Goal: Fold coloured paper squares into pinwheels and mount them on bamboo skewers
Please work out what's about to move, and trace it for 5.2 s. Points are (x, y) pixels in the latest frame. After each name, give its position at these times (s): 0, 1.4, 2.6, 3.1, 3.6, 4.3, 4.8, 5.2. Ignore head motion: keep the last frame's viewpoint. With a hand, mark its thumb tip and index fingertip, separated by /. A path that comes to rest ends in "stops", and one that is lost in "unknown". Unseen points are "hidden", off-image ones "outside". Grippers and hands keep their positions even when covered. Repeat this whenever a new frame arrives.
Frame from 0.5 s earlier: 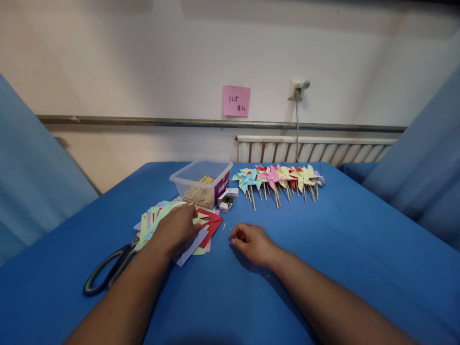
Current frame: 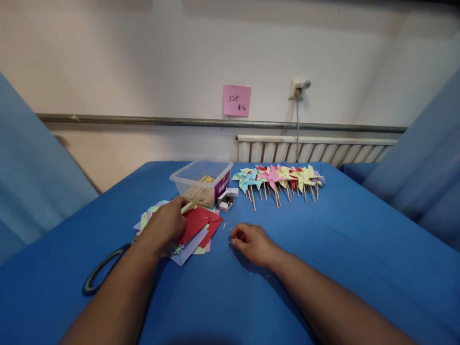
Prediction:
yellow paper square: (187, 208) (235, 224) (233, 220) (234, 221) (234, 219) (226, 212) (227, 212) (229, 214)
left hand: (182, 217)/(190, 206) (234, 217)/(230, 218) (234, 216)/(234, 216) (234, 216)/(231, 217) (232, 215)/(232, 214) (224, 210)/(223, 205) (227, 213)/(228, 206) (232, 217)/(232, 208)
right hand: (233, 242)/(231, 240) (243, 213)/(245, 219) (241, 214)/(243, 221) (240, 216)/(238, 218) (249, 207)/(245, 218) (246, 211)/(249, 202) (235, 230)/(232, 222) (239, 221)/(240, 225)

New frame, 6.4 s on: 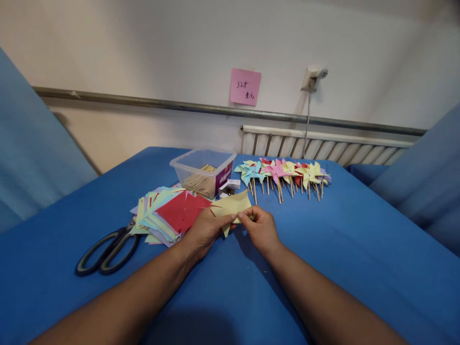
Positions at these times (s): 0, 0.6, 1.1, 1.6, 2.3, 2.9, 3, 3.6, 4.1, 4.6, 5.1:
yellow paper square: (232, 209) (232, 209) (235, 220) (239, 216) (234, 210) (228, 208) (228, 208) (230, 211) (231, 211) (236, 219) (241, 221)
left hand: (240, 215)/(240, 206) (240, 215)/(240, 208) (236, 224)/(240, 217) (237, 221)/(241, 216) (233, 213)/(236, 208) (230, 213)/(232, 207) (232, 215)/(233, 215) (237, 217)/(237, 215) (238, 217)/(238, 214) (236, 225)/(237, 223) (236, 224)/(233, 222)
right hand: (240, 214)/(241, 220) (239, 213)/(240, 219) (240, 213)/(246, 202) (238, 213)/(246, 207) (244, 211)/(251, 199) (236, 220)/(235, 221) (238, 218)/(238, 222) (240, 217)/(242, 223) (239, 217)/(241, 223) (240, 213)/(244, 205) (235, 220)/(242, 211)

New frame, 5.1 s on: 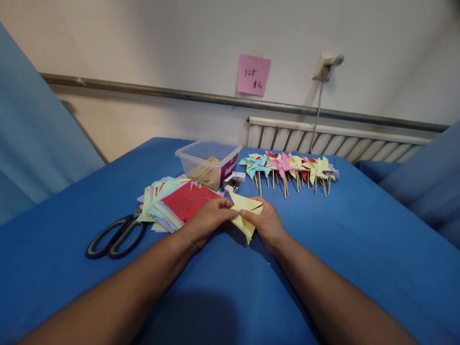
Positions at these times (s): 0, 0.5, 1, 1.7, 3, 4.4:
yellow paper square: (245, 213) (245, 206) (233, 200) (236, 202) (234, 202) (239, 206)
left hand: (241, 215)/(238, 214) (245, 208)/(246, 204) (231, 200)/(233, 190) (233, 202)/(236, 194) (235, 203)/(236, 197) (241, 211)/(243, 207)
right hand: (240, 211)/(246, 203) (247, 202)/(254, 197) (248, 206)/(255, 187) (239, 218)/(234, 214) (243, 209)/(243, 211) (244, 207)/(247, 204)

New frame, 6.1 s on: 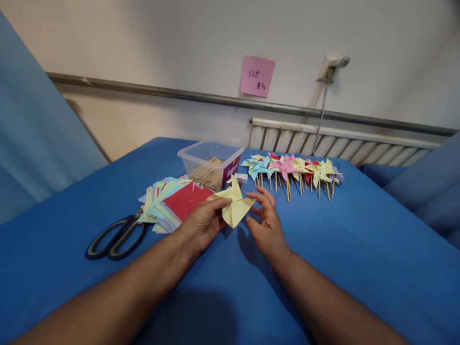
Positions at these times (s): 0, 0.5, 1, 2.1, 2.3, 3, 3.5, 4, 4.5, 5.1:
yellow paper square: (235, 203) (236, 204) (239, 206) (242, 213) (242, 212) (226, 193) (216, 187) stops
left hand: (234, 201)/(235, 194) (240, 207)/(241, 204) (244, 210)/(242, 209) (244, 217)/(247, 213) (245, 214)/(244, 211) (228, 196)/(227, 195) (217, 189)/(216, 188) (219, 191)/(218, 191) stops
right hand: (245, 216)/(248, 197) (246, 210)/(247, 215) (246, 211)/(248, 218) (242, 213)/(249, 204) (244, 211)/(251, 204) (248, 204)/(249, 201) (238, 189)/(238, 189) (238, 192)/(238, 192) (239, 191)/(238, 193) (243, 203)/(243, 205)

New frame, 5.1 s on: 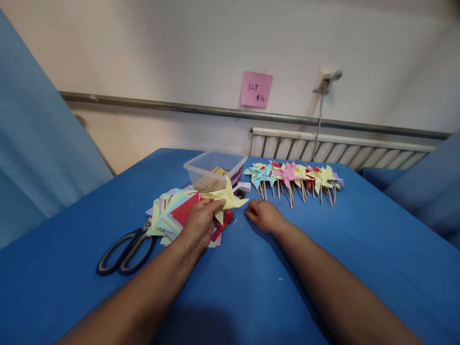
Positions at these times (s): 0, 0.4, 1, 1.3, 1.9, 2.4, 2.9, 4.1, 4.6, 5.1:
yellow paper square: (226, 198) (231, 201) (233, 203) (236, 204) (237, 204) (237, 206) (242, 211) (249, 215) stops
small metal pin: hidden hidden hidden hidden hidden hidden (260, 208) (251, 219) stops
left hand: (228, 201)/(226, 199) (233, 204)/(230, 201) (235, 205)/(231, 206) (238, 206)/(233, 208) (238, 207)/(233, 207) (238, 207)/(235, 208) (243, 211)/(240, 211) (253, 218)/(248, 220) stops
right hand: (249, 211)/(249, 213) (257, 211)/(254, 211) (256, 212)/(254, 213) (258, 211)/(258, 213) (258, 212)/(258, 212) (259, 216)/(259, 217) (262, 210)/(263, 212) (255, 220)/(256, 223) stops

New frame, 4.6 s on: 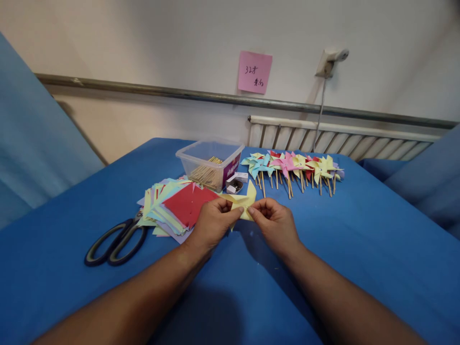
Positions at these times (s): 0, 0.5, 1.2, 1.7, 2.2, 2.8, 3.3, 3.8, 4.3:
right hand: (250, 210)/(250, 213) (249, 210)/(250, 214) (250, 210)/(250, 214) (248, 209)/(254, 201) (246, 211)/(246, 206) stops

